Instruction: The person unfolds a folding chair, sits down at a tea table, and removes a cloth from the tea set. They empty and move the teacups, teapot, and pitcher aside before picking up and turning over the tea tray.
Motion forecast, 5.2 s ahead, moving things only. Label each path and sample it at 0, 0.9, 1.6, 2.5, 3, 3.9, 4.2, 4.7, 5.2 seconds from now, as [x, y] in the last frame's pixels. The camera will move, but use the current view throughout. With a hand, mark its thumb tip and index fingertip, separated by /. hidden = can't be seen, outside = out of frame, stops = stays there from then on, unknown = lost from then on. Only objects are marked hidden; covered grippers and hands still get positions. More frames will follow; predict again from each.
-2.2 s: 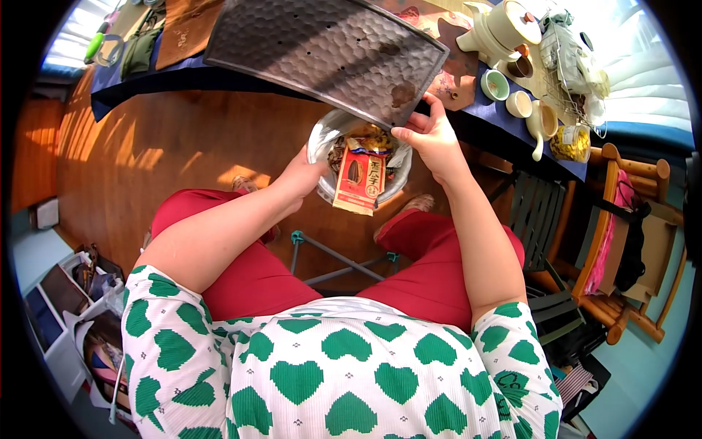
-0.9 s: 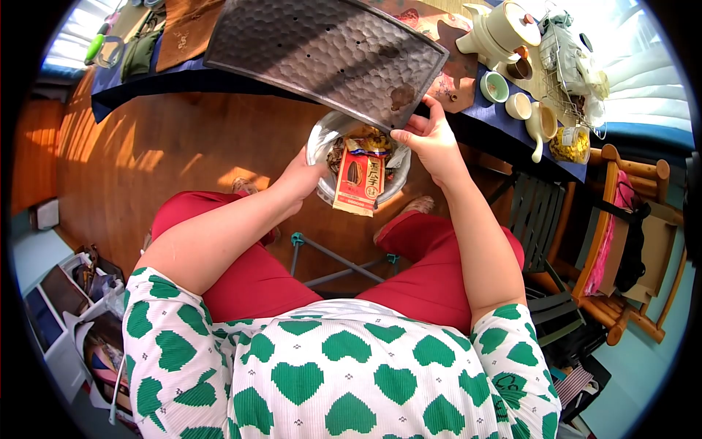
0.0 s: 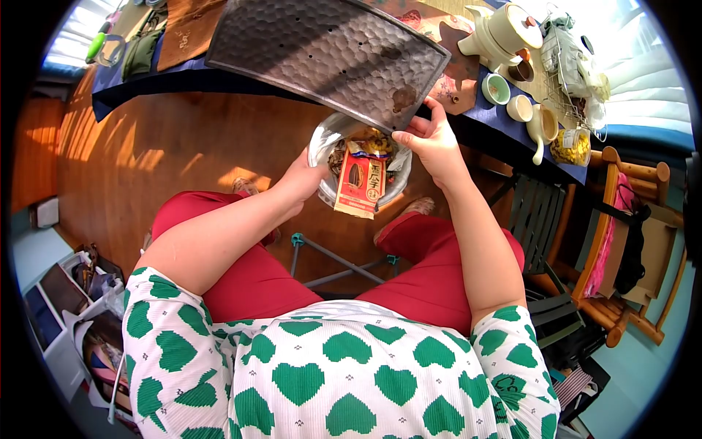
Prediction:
dark hammered tea tray: [329, 54] [327, 66] [325, 74] [326, 82] [327, 83] [327, 73] stops
small lined trash bin with snack wrappers: [360, 162] [345, 161] [357, 163] [341, 148] stops
left hand: [328, 173]/[330, 149] [318, 158]/[330, 138] [336, 159]/[329, 135] [220, 41]/[216, 20] [224, 47]/[218, 24] [225, 49]/[220, 25] unknown

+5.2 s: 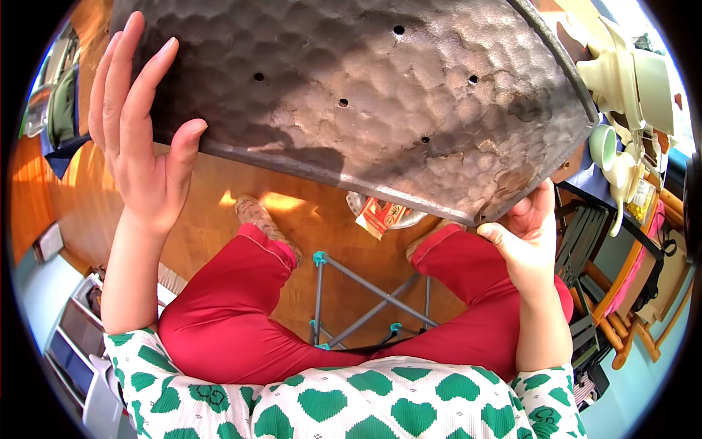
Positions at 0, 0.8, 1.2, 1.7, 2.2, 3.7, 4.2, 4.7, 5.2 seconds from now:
left hand: [208, 121]/[171, 38] [205, 114]/[172, 33] [206, 115]/[173, 34] [206, 113]/[175, 32] [203, 112]/[177, 29] [192, 101]/[182, 29] [356, 201]/[347, 114] [302, 148]/[285, 92] [371, 177]/[397, 154]

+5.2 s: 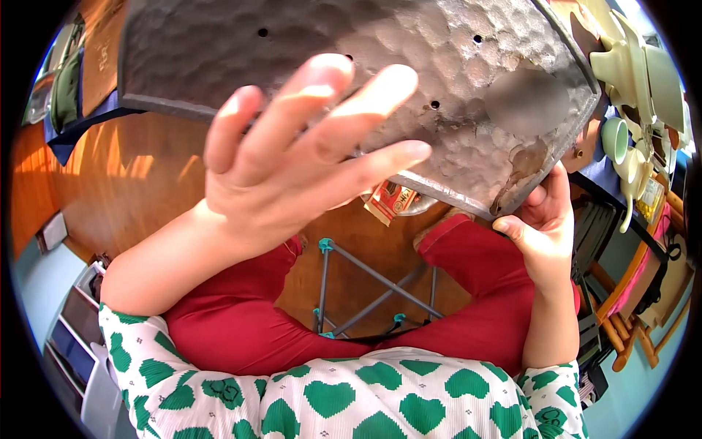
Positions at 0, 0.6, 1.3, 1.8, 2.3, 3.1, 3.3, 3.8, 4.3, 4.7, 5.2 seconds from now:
dark hammered tea tray: [356, 68] [380, 65] [402, 76] [405, 77] [407, 79] [407, 79] [404, 79] [402, 79] [397, 70] [394, 70] [380, 71]
left hand: [384, 151]/[411, 128] [460, 185]/[473, 148] [471, 219]/[469, 164] [444, 210]/[460, 170] [415, 216]/[418, 155] [474, 239]/[492, 193] [455, 222]/[517, 194] [410, 253]/[392, 243] [411, 256]/[410, 249] [441, 219]/[474, 199] [401, 172]/[424, 159]

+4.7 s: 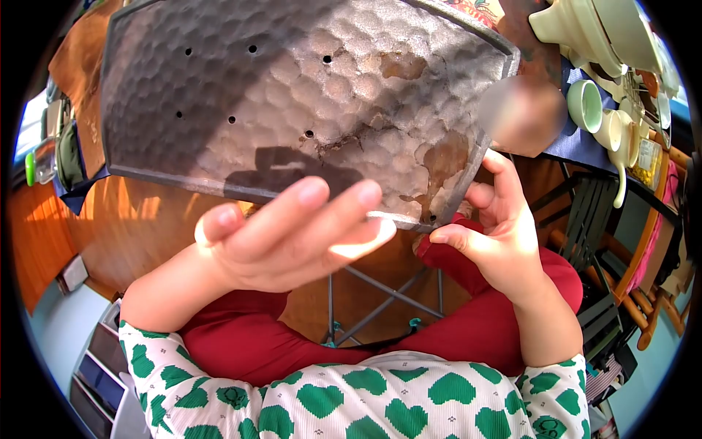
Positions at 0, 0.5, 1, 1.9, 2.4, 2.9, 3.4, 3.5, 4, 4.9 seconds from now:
dark hammered tea tray: [307, 105] [301, 107] [301, 108] [303, 109] [306, 107] [270, 99] [252, 104] [251, 101] [261, 125] [252, 256]
left hand: [357, 234]/[378, 213] [321, 197]/[343, 181] [326, 196]/[335, 187] [326, 200]/[341, 181] [333, 197]/[346, 185] [337, 312]/[316, 313] [282, 307]/[235, 247] [206, 242]/[216, 207] [231, 191]/[236, 157] [240, 320]/[222, 265]
right hand: [436, 238]/[462, 148] [431, 230]/[464, 148] [429, 231]/[459, 152] [430, 231]/[465, 148] [431, 228]/[462, 151] [437, 239]/[460, 157] [436, 242]/[461, 160] [436, 241]/[462, 160] [431, 232]/[461, 157] [445, 307]/[504, 256]

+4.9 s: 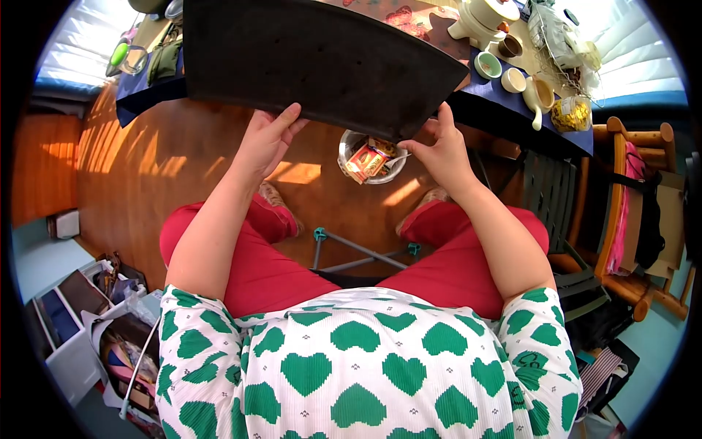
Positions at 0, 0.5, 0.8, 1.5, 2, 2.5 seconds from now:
dark hammered tea tray: [324, 61] [319, 63] [315, 62] [300, 103] [302, 104] [320, 77]
left hand: [294, 103]/[296, 84] [295, 107]/[294, 86] [290, 105]/[291, 86] [290, 123]/[287, 109] [292, 126]/[290, 117] [297, 121]/[297, 104]
right hand: [402, 144]/[426, 101] [405, 142]/[433, 97] [409, 139]/[425, 100] [419, 142]/[415, 125] [420, 141]/[419, 126] [424, 147]/[420, 125]

